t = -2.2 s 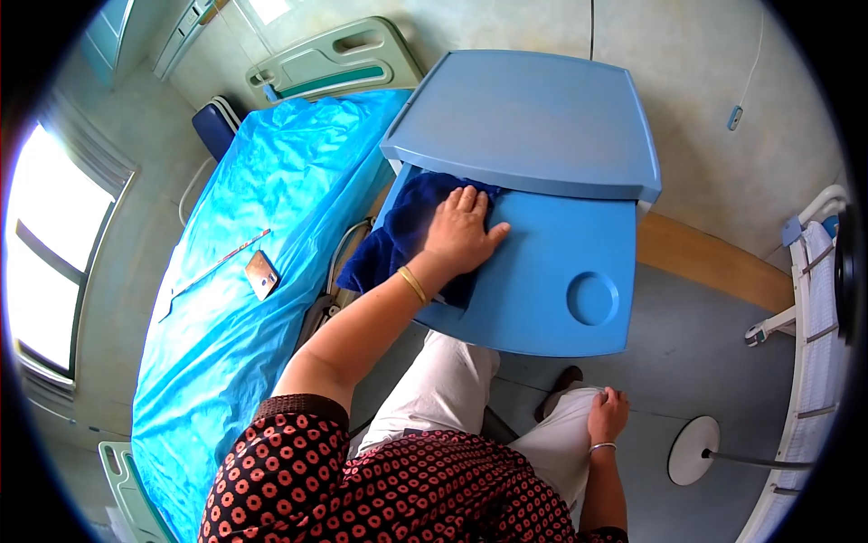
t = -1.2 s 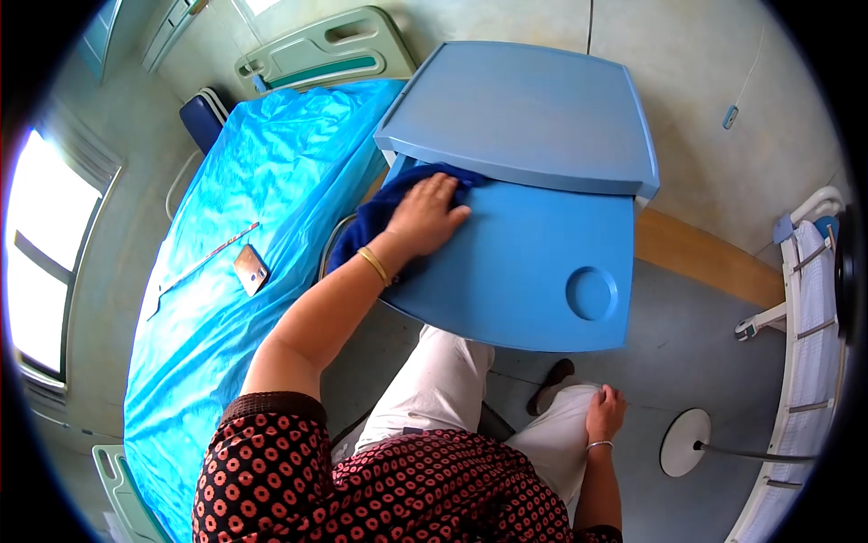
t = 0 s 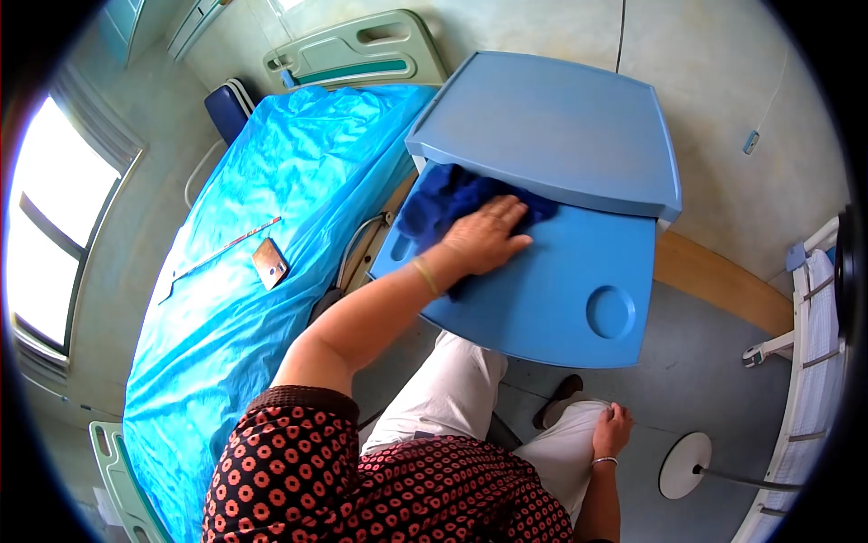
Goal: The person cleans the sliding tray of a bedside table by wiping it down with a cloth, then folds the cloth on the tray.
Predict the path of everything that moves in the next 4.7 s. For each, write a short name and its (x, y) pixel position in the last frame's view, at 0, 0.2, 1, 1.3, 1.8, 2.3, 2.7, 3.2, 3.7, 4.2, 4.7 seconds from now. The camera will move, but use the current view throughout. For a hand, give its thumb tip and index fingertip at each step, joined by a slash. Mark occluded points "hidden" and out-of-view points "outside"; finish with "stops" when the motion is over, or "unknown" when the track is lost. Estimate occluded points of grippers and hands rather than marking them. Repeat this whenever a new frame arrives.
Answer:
dark blue cloth: (458, 206) (412, 202) (525, 222) (509, 216) (502, 214) (504, 216) (515, 221) (516, 222) (514, 221) (501, 222) (490, 222)
left hand: (524, 239)/(519, 204) (480, 204)/(459, 179) (636, 283)/(627, 237) (589, 267)/(583, 223) (578, 266)/(574, 224) (562, 268)/(556, 227) (601, 270)/(596, 229) (570, 290)/(568, 243) (607, 272)/(595, 228) (589, 262)/(578, 222) (570, 253)/(550, 215)

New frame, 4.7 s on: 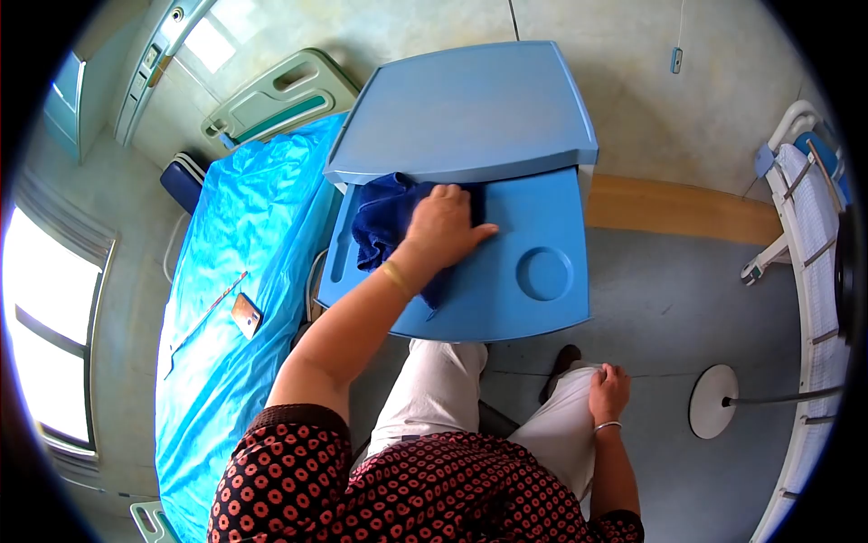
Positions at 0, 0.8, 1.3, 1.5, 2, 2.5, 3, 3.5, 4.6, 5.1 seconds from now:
dark blue cloth: (404, 224) (405, 224) (431, 219) (425, 220) (421, 222) (402, 229) (439, 223) (427, 226) (394, 239) (439, 226)
left hand: (489, 229)/(461, 199) (495, 223)/(475, 193) (548, 205)/(518, 195) (527, 215)/(502, 191) (537, 216)/(507, 202) (478, 231)/(452, 215) (536, 215)/(512, 197) (523, 218)/(496, 203) (459, 213)/(436, 206) (536, 207)/(510, 194)

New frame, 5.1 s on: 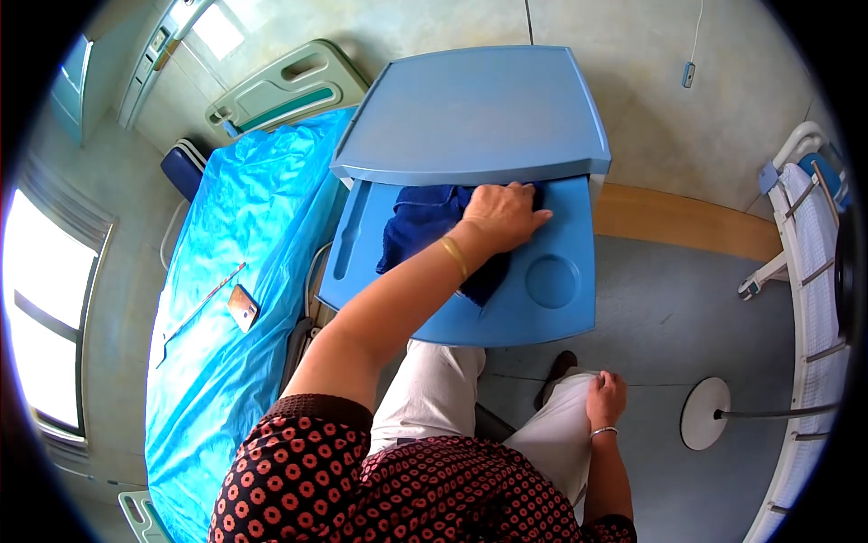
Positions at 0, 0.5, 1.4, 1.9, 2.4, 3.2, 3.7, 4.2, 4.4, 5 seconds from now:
dark blue cloth: (448, 228) (394, 242) (456, 238) (508, 223) (507, 228) (491, 221) (449, 233) (497, 227) (469, 226) (355, 234)
left hand: (547, 214)/(521, 199) (465, 214)/(434, 206) (528, 238)/(510, 217) (610, 224)/(593, 196) (581, 292)/(571, 232) (570, 239)/(544, 191) (534, 232)/(491, 190) (602, 257)/(575, 195) (554, 251)/(527, 192) (407, 216)/(381, 186)

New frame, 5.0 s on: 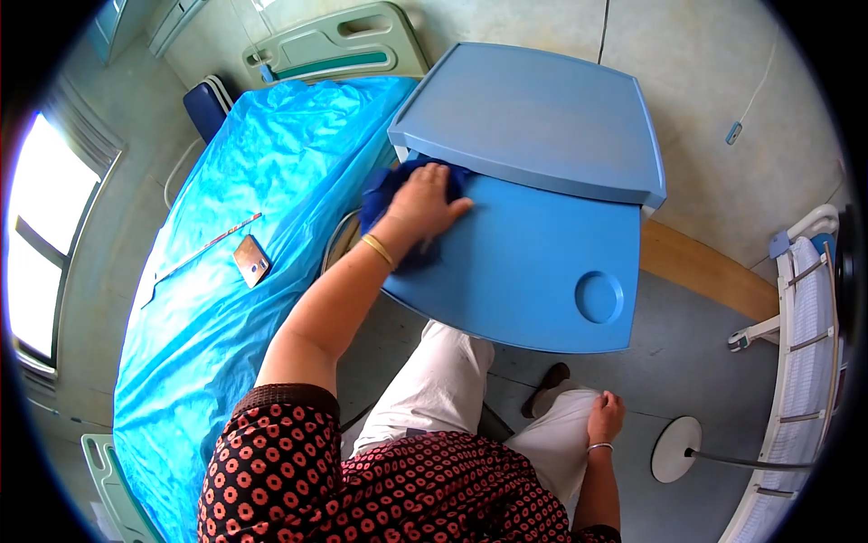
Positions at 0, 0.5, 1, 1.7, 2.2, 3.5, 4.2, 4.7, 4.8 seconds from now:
dark blue cloth: (404, 208) (403, 205) (442, 212) (411, 206) (475, 223) (458, 212) (453, 209) (462, 208) (463, 207)
left hand: (465, 201)/(441, 164) (476, 196)/(460, 172) (539, 237)/(535, 200) (496, 213)/(482, 185) (464, 208)/(448, 176) (430, 212)/(411, 192) (426, 198)/(402, 178) (431, 171)/(411, 155) (430, 177)/(412, 160)

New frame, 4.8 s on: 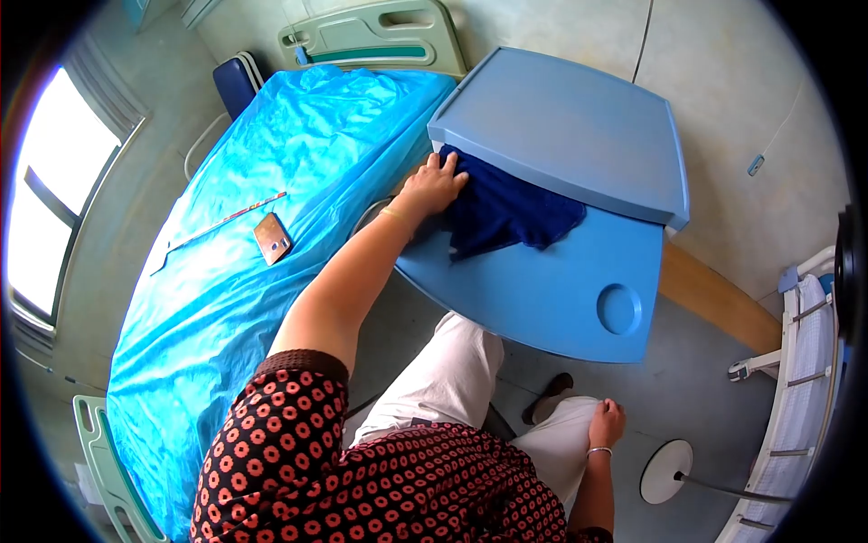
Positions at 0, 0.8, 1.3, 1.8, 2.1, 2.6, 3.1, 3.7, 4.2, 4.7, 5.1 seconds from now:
dark blue cloth: (494, 208) (491, 219) (544, 244) (539, 243) (521, 230) (544, 251) (521, 231) (579, 263) (552, 258) (511, 235) (548, 247)
left hand: (465, 175)/(448, 156) (492, 199)/(481, 168) (595, 265)/(597, 228) (528, 223)/(516, 188) (506, 197)/(484, 170) (577, 266)/(571, 225) (505, 204)/(478, 169) (625, 297)/(629, 253) (541, 239)/(533, 199) (539, 222)/(515, 187) (608, 274)/(603, 233)

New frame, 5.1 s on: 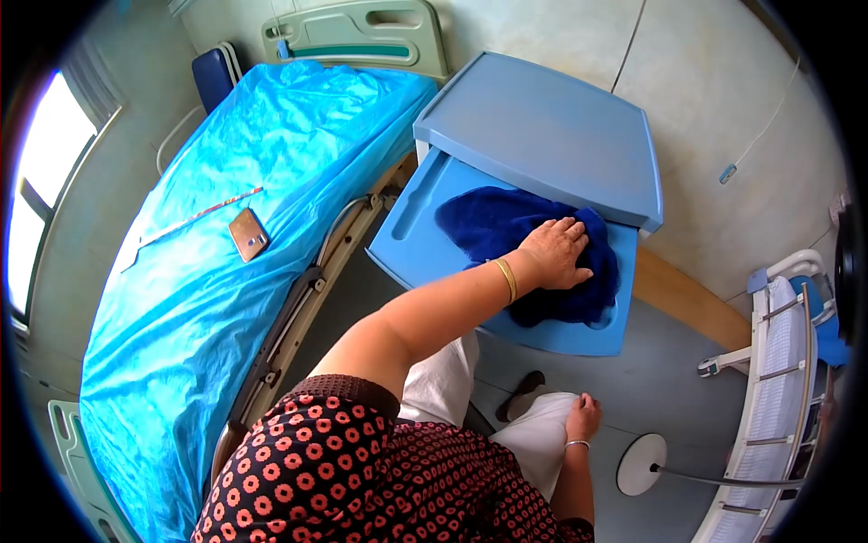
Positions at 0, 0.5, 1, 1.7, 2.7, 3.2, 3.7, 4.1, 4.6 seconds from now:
dark blue cloth: (529, 247) (446, 244) (525, 298) (432, 264) (517, 304) (502, 304) (501, 301) (517, 307) (370, 192)
left hand: (587, 273)/(582, 235) (435, 238)/(435, 213) (557, 349)/(568, 321) (433, 277)/(434, 256) (519, 353)/(542, 328) (526, 357)/(551, 334) (475, 338)/(496, 313) (507, 353)/(530, 334) (361, 119)/(358, 135)
right hand: (580, 399)/(583, 396) (581, 404)/(584, 397) (563, 392)/(569, 383) (584, 404)/(587, 401) stops

